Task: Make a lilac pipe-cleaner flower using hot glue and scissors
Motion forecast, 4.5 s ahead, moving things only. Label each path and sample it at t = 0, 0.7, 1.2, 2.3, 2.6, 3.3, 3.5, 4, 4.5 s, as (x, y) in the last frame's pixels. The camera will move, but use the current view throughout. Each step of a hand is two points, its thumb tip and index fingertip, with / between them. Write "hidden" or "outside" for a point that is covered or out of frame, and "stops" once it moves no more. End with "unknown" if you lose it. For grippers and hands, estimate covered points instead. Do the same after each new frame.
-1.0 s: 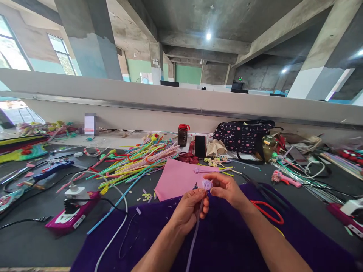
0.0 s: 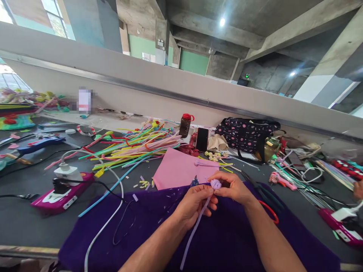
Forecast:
lilac pipe-cleaner flower with long stem: (216, 184) (215, 186) (215, 184) (207, 170) (203, 175) (202, 180) (202, 180) (205, 183) (211, 186)
scissors with red and yellow handles: (263, 206) (263, 206) (263, 206) (263, 206) (263, 206) (263, 206) (263, 206) (263, 206) (252, 205)
left hand: (214, 189)/(214, 194) (213, 188)/(214, 195) (213, 187)/(216, 191) (203, 180)/(206, 178) (207, 184)/(206, 188) (208, 188)/(204, 187) (207, 189)/(203, 189) (213, 193)/(207, 196) (217, 197)/(211, 197)
right hand: (215, 193)/(209, 182) (217, 191)/(211, 182) (217, 188)/(211, 180) (206, 183)/(206, 190) (204, 189)/(205, 197) (203, 195)/(203, 205) (203, 198)/(200, 206) (231, 198)/(226, 200) (262, 219)/(255, 204)

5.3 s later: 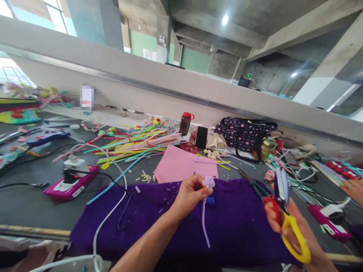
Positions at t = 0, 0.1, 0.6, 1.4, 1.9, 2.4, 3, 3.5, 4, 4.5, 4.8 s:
lilac pipe-cleaner flower with long stem: (209, 182) (209, 181) (202, 174) (201, 175) stops
scissors with red and yellow handles: (282, 210) (269, 200) (231, 184) (235, 185) stops
left hand: (213, 190)/(205, 190) (213, 190)/(204, 190) (207, 181)/(200, 183) (205, 182)/(203, 183) (207, 182)/(204, 183) (204, 181)/(202, 182) (207, 180)/(202, 182) (206, 181)/(203, 182) (206, 185)/(204, 183) (207, 182)/(203, 183) (207, 181)/(202, 183)
right hand: (283, 226)/(271, 192) (273, 216)/(257, 186) (217, 204)/(218, 178) (209, 203)/(214, 177) (209, 204)/(213, 177) (209, 202)/(213, 177) (210, 202)/(213, 178) (210, 202)/(212, 178) (210, 205)/(212, 181) (211, 203)/(212, 180) (212, 203)/(212, 181)

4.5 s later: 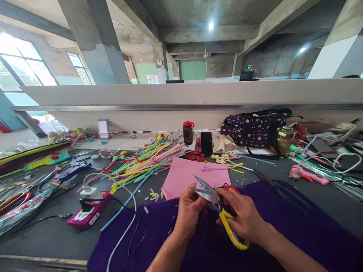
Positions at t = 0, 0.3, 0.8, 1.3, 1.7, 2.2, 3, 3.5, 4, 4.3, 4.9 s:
scissors with red and yellow handles: (222, 206) (222, 206) (222, 206) (222, 205) (226, 203) (229, 200) (221, 205) stops
right hand: (219, 219)/(217, 191) (221, 219)/(217, 192) (221, 217)/(217, 191) (221, 216)/(217, 190) (222, 213)/(219, 189) (224, 210)/(221, 186) (218, 216)/(217, 191) (217, 217)/(216, 192) (217, 219)/(215, 194) stops

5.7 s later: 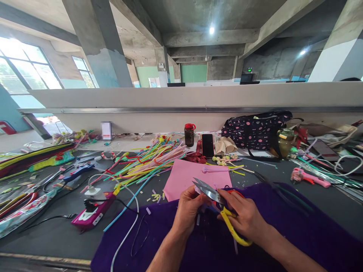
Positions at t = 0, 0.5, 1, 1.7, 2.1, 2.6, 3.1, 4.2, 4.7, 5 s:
scissors with red and yellow handles: (223, 206) (234, 199) (223, 206) (225, 207) (224, 207) (224, 207) (224, 206) (227, 206) (222, 205) (228, 206)
right hand: (221, 217)/(218, 191) (227, 207)/(223, 186) (222, 217)/(218, 193) (222, 217)/(220, 193) (221, 217)/(220, 192) (222, 218)/(220, 192) (223, 217)/(221, 191) (224, 216)/(221, 191) (220, 214)/(220, 191) (221, 212)/(222, 190)

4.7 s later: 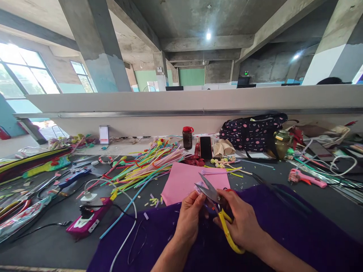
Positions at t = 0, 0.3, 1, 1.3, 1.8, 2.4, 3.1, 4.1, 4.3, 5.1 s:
lilac pipe-cleaner flower with long stem: (200, 188) (198, 187) (216, 189) (223, 186) (232, 180) (235, 176) (235, 176) (230, 181) (228, 183) (227, 182)
scissors with red and yellow handles: (220, 209) (226, 209) (237, 201) (245, 199) (252, 194) (255, 190) (253, 191) (251, 197) (248, 198) (243, 198)
left hand: (206, 194)/(210, 197) (203, 192)/(206, 195) (220, 201)/(221, 201) (228, 213)/(230, 217) (222, 216)/(219, 227) (223, 191)/(224, 192) (216, 181)/(219, 182) (175, 181)/(177, 179) (160, 187)/(161, 186) (234, 192)/(230, 193)
right hand: (218, 218)/(217, 194) (220, 215)/(219, 192) (222, 208)/(223, 190) (229, 206)/(231, 187) (236, 199)/(238, 183) (241, 196)/(241, 178) (241, 196)/(240, 179) (238, 202)/(237, 183) (235, 204)/(234, 185) (233, 203)/(232, 186)

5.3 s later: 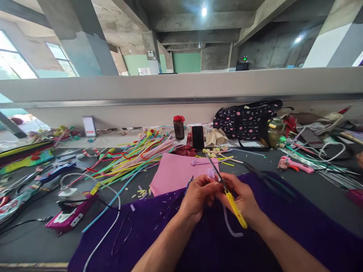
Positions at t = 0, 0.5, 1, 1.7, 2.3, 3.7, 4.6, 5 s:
lilac pipe-cleaner flower with long stem: (212, 175) (197, 173) (197, 173) (197, 173) (197, 171) (195, 177) (195, 183) (195, 184)
scissors with red and yellow handles: (227, 192) (225, 189) (224, 189) (226, 186) (224, 188) (216, 198) (217, 201) (217, 202)
left hand: (220, 185)/(216, 186) (204, 180)/(205, 182) (203, 181)/(205, 182) (202, 180)/(206, 181) (201, 179)/(206, 182) (200, 186)/(203, 191) (201, 192)/(206, 196) (202, 192)/(208, 197)
right hand: (216, 196)/(215, 178) (214, 197)/(219, 172) (215, 194)/(218, 172) (216, 192)/(217, 172) (215, 194)/(215, 174) (211, 203)/(211, 181) (218, 207)/(211, 183) (216, 207)/(211, 185)

